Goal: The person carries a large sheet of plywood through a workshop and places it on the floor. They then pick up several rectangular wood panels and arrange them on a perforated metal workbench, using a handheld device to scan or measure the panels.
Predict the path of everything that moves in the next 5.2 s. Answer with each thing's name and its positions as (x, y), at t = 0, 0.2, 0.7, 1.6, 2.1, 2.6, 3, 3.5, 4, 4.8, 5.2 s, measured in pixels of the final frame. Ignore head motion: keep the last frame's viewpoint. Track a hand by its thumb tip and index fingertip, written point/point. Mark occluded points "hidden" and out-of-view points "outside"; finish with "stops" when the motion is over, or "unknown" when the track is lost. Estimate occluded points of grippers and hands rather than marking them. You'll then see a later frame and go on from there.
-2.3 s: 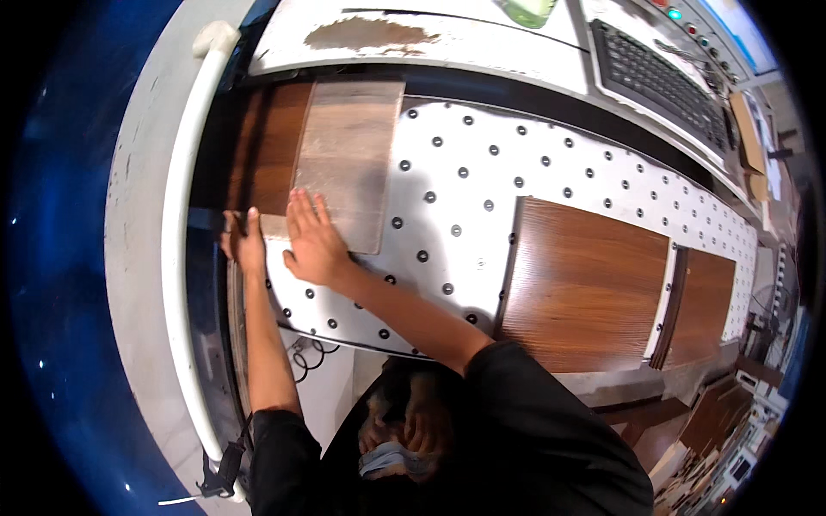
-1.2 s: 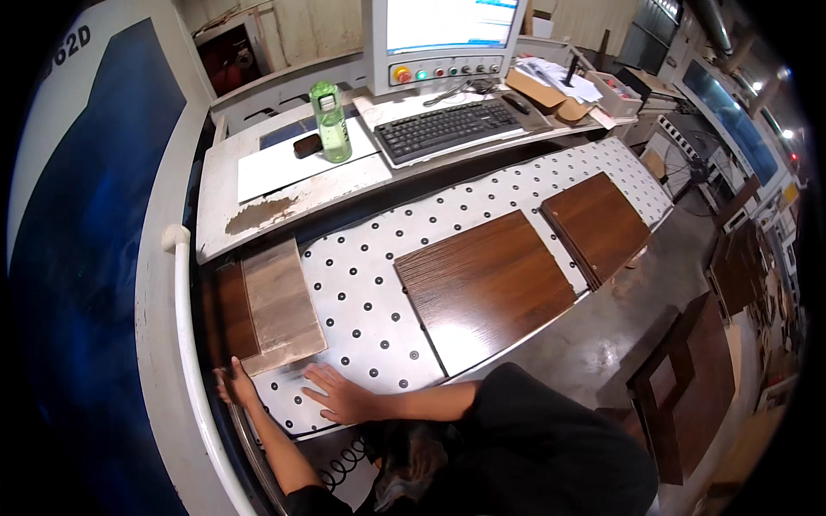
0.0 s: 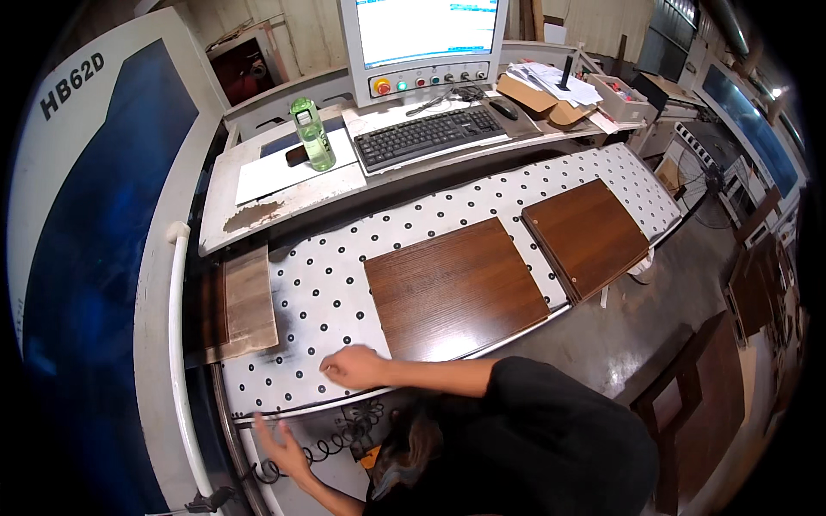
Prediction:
black air blow gun with coiled hose: (206, 501) (209, 500) (183, 472) (387, 390) (398, 381) (379, 405) (359, 385) (422, 365) (429, 365) (371, 387) (395, 338)
left hand: (278, 425)/(257, 417) (225, 485)/(210, 509) (192, 453)/(169, 453) (399, 393)/(398, 387) (411, 382)/(410, 388) (386, 406)/(388, 411) (367, 382)/(376, 390) (415, 390)/(411, 388) (422, 384)/(414, 383) (387, 381)/(387, 377) (423, 349)/(387, 316)
right hand: (331, 373)/(327, 368) (367, 327)/(362, 327) (406, 314)/(403, 315) (408, 310)/(407, 311) (408, 311)/(407, 312) (428, 294)/(418, 296) (408, 315)/(400, 309) (377, 500)/(324, 511) outside (400, 458)/(314, 460) (391, 370)/(392, 327)

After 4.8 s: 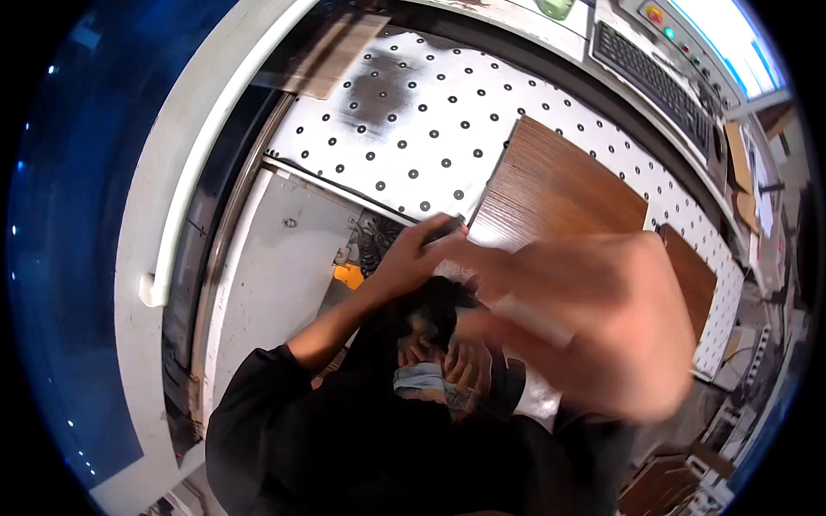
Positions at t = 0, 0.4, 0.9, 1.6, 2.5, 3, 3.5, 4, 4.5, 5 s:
dark brown wood panel with drilled holes: (319, 41) (319, 41) (376, 42) (396, 113) (390, 119) (390, 119) (390, 119) (390, 119) (391, 123) (415, 137)
black air blow gun with coiled hose: (441, 230) (512, 212) (496, 230) (523, 174) (386, 235) (306, 112) (359, 173) (159, 227) (168, 233) (168, 233)
left hand: (460, 238)/(460, 233) (529, 249)/(521, 184) (409, 82)/(397, 61) (425, 197)/(419, 167) (391, 239)/(387, 250) (310, 102)/(318, 121) (359, 174)/(366, 193) (171, 209)/(146, 222) (328, 122)/(302, 100) (320, 106)/(318, 125)
right hand: (461, 384)/(365, 324) (468, 230)/(508, 195) (503, 251)/(478, 259) (513, 188)/(502, 205) (563, 192)/(555, 191) (564, 193)/(557, 192) (563, 195)/(555, 194) (559, 191)/(553, 192) (409, 222)/(438, 186) (470, 221)/(486, 201)

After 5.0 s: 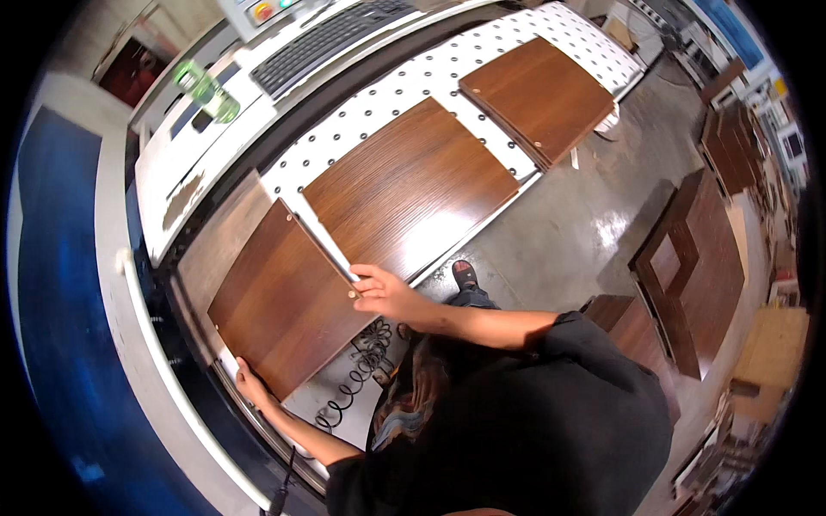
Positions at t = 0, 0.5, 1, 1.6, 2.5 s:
dark brown wood panel with drilled holes: (284, 303) (456, 167) (537, 105) (532, 95) (524, 91)
light grey-brown wooden board: (222, 252) (222, 252) (222, 252) (222, 252) (234, 275)
left hand: (237, 357)/(252, 364) (369, 201)/(358, 203) (512, 159)/(479, 136) (524, 149)/(490, 136) (273, 299)/(240, 315)
right hand: (356, 301)/(350, 274) (548, 194)/(542, 180) (572, 145)/(586, 138) (573, 120)/(584, 117) (470, 169)/(474, 147)

